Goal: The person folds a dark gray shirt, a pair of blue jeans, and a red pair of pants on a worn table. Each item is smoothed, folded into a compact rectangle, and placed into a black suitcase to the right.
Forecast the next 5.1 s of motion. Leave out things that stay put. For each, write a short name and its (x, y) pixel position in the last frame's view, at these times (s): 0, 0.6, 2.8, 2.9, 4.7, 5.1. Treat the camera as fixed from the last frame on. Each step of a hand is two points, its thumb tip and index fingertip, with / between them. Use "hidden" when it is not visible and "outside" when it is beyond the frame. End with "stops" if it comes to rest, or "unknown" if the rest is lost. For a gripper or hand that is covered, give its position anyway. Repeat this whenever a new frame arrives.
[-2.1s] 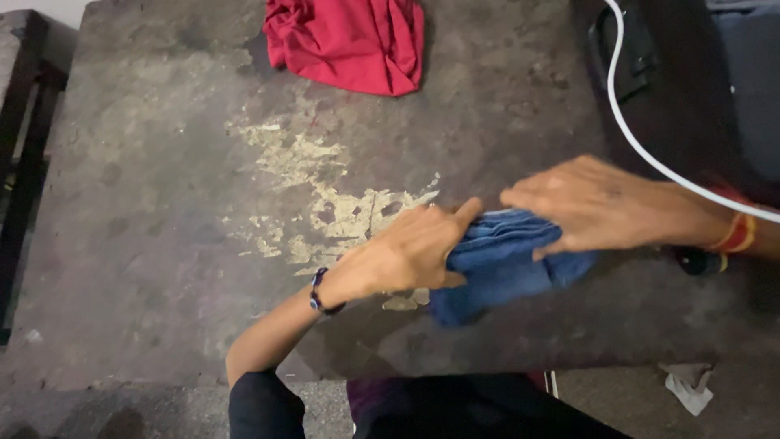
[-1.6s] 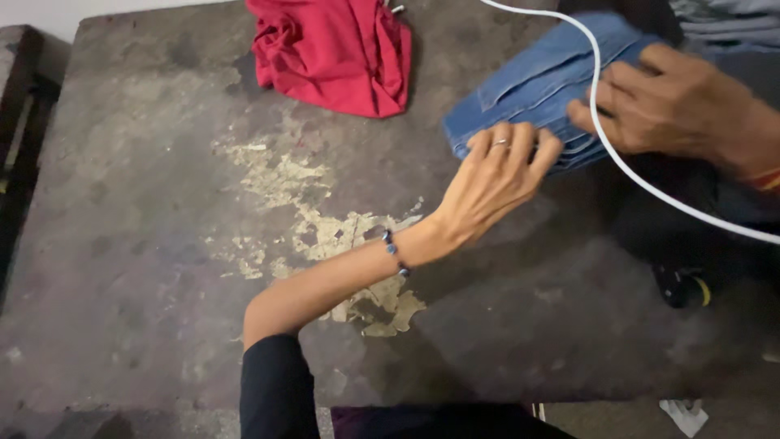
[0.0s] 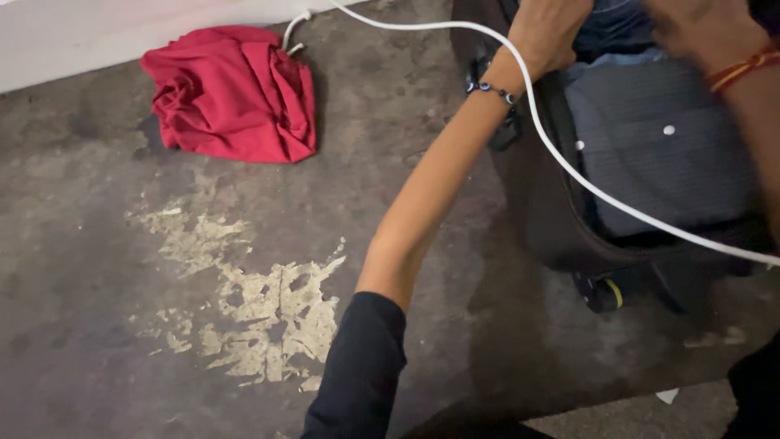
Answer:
folded blue jeans: (615, 22) (598, 24) (582, 18) (582, 17) hidden hidden
left hand: (565, 40)/(575, 12) (560, 32)/(563, 29) (539, 25)/(544, 4) (539, 26)/(544, 4) (316, 143)/(288, 110) (279, 162)/(252, 133)
right hand: (658, 23)/(663, 8) (626, 48)/(630, 19) (633, 27)/(630, 17) (631, 27)/(629, 17) unknown

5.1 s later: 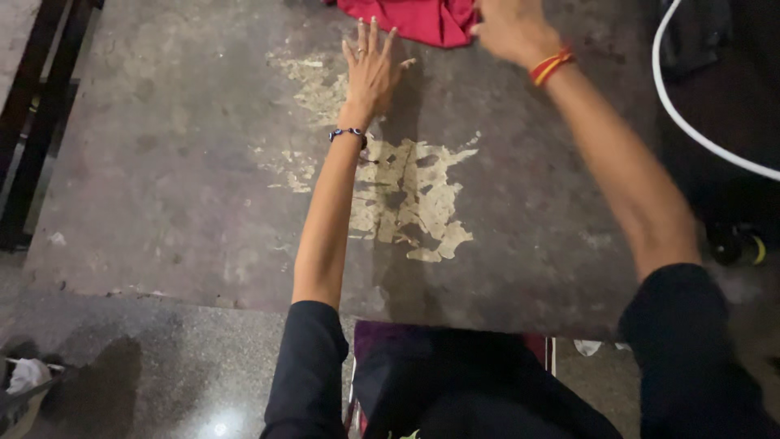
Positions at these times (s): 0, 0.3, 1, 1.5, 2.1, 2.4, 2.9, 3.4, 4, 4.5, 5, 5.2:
red drawstring pants: (414, 17) outside (394, 3) (404, 61) (416, 88) (405, 94) (401, 115) (419, 139) (426, 144) (409, 135) (371, 144) (367, 143)
left hand: (409, 63)/(392, 25) (416, 61)/(400, 25) (449, 38)/(431, 5) (478, 63)/(454, 14) (406, 17)/(395, 1) (358, 43)/(354, 30) (344, 82)/(342, 63) (245, 140)/(249, 123) (310, 104)/(262, 67) (201, 109)/(216, 69) (158, 128)/(143, 102) (319, 203)/(329, 162)
right hand: (469, 33)/(479, 14) (436, 43)/(436, 14) (444, 95)/(447, 90) (427, 178)/(431, 163) (430, 169)/(431, 166) (461, 90)/(469, 76) (463, 119)/(466, 81) (577, 154)/(591, 116) (578, 162)/(597, 128) (580, 167)/(600, 134) (570, 182)/(596, 149) (570, 222)/(564, 182)

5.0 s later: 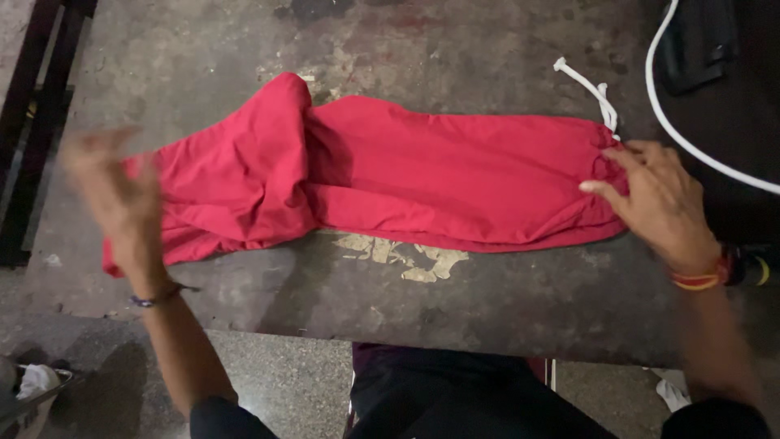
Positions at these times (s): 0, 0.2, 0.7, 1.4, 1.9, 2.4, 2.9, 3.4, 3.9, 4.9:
red drawstring pants: (372, 173) (368, 171) (383, 174) (411, 123) (401, 125) (390, 115) (387, 120) (384, 116) (375, 125) (361, 149)
left hand: (153, 162)/(135, 138) (321, 228)/(330, 186) (315, 167)/(313, 161) (375, 54)/(361, 5) (260, 111)/(223, 79) (267, 69)/(223, 21) (237, 161)/(214, 155) (308, 217)/(280, 177) (148, 220)/(160, 196) (291, 114)/(307, 66)
right hand: (581, 195)/(607, 159) (583, 237)/(575, 194) (735, 123)/(739, 114) (602, 19)/outside (504, 105)/(517, 68) (498, 102)/(509, 70) (498, 109)/(508, 81) (486, 151)/(490, 104) (491, 155)/(485, 122) (545, 125)/(561, 88)

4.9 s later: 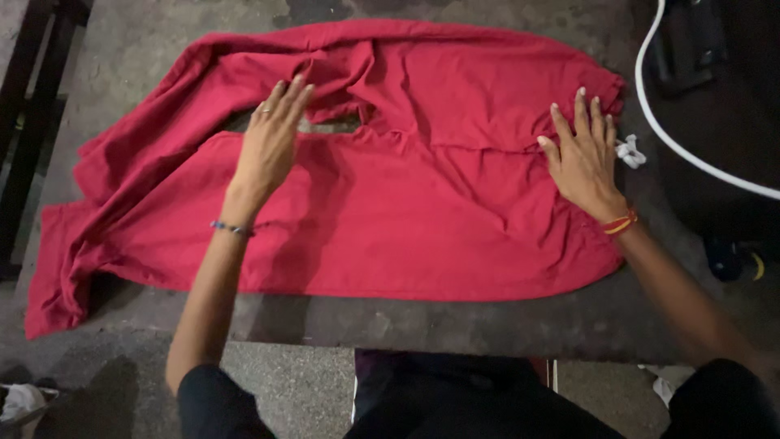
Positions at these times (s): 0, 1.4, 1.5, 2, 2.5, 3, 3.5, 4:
red drawstring pants: (360, 165) (362, 166) (366, 163) (378, 128) (373, 137) (362, 171) (359, 178) (358, 178)
left hand: (290, 131)/(307, 85) (323, 41)/(324, 22) (321, 25)/(319, 16) outside (289, 51)/(307, 27) (301, 210)/(316, 187) (319, 262)/(332, 235) (324, 267)/(338, 241)
right hand: (541, 140)/(554, 105) (563, 57)/(577, 30) (562, 58)/(575, 41) outside (614, 49)/(633, 43) (600, 155)/(620, 152) (593, 200)/(606, 192) (614, 172)/(612, 166)

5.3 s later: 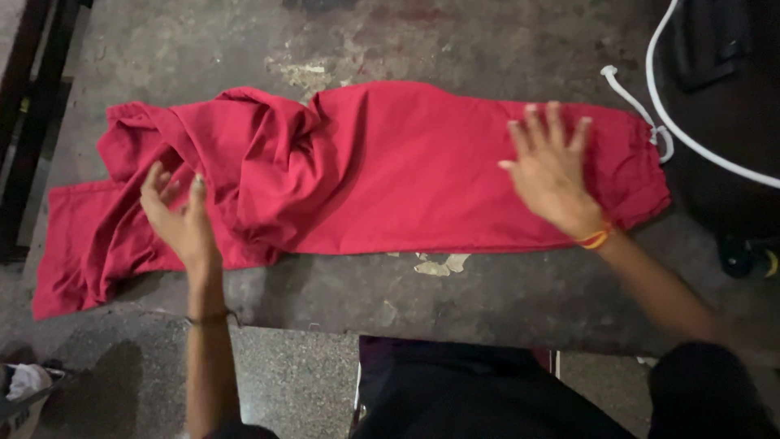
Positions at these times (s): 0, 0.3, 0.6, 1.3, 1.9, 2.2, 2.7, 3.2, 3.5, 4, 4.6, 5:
left hand: (198, 180)/(166, 166) (216, 153)/(200, 146) (206, 140)/(199, 138) (357, 208)/(368, 183) (342, 171)/(336, 138) (304, 133)/(328, 107) (321, 78)/(323, 75) (302, 79)/(305, 74) (310, 91)/(311, 73) (308, 90)/(312, 75) (306, 80)/(309, 74) (310, 77)/(310, 73)
right hand: (501, 163)/(516, 120) (401, 203)/(397, 156) (328, 207)/(319, 166) (351, 210)/(349, 193) (385, 205)/(381, 191) (384, 202)/(380, 185) (369, 196)/(340, 216) (334, 257)/(308, 242) (371, 269)/(332, 255) (572, 131)/(574, 111) (576, 137)/(585, 115) (617, 85)/(627, 71)

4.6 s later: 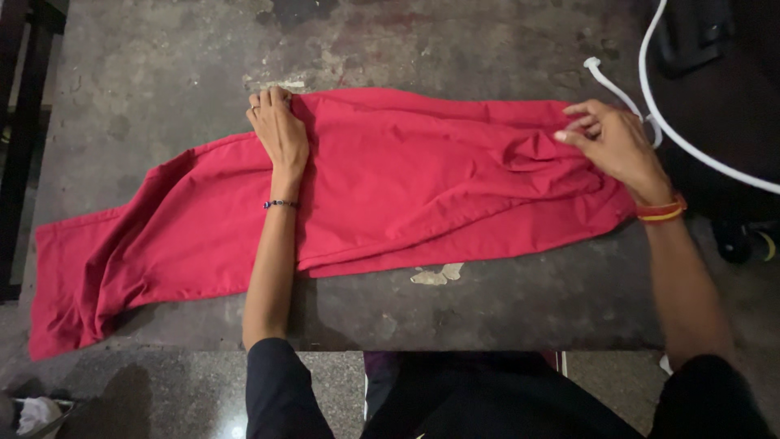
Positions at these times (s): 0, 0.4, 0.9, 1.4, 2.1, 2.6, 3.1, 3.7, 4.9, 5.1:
left hand: (285, 103)/(288, 97) (289, 99)/(289, 96) (288, 98)/(289, 96) (287, 100)/(289, 95) (284, 110)/(288, 89) (287, 102)/(279, 91) (270, 123)/(273, 105) (257, 106)/(256, 103) (127, 249)/(84, 254) (79, 253)/(39, 240)
right hand: (559, 140)/(567, 117) (595, 86)/(604, 71) (595, 161)/(622, 141) (594, 187)/(613, 140) (542, 161)/(550, 135) (326, 177)/(310, 146) (304, 178)/(300, 145) (305, 183)/(300, 146) (291, 174)/(288, 136) (291, 175)/(288, 138)

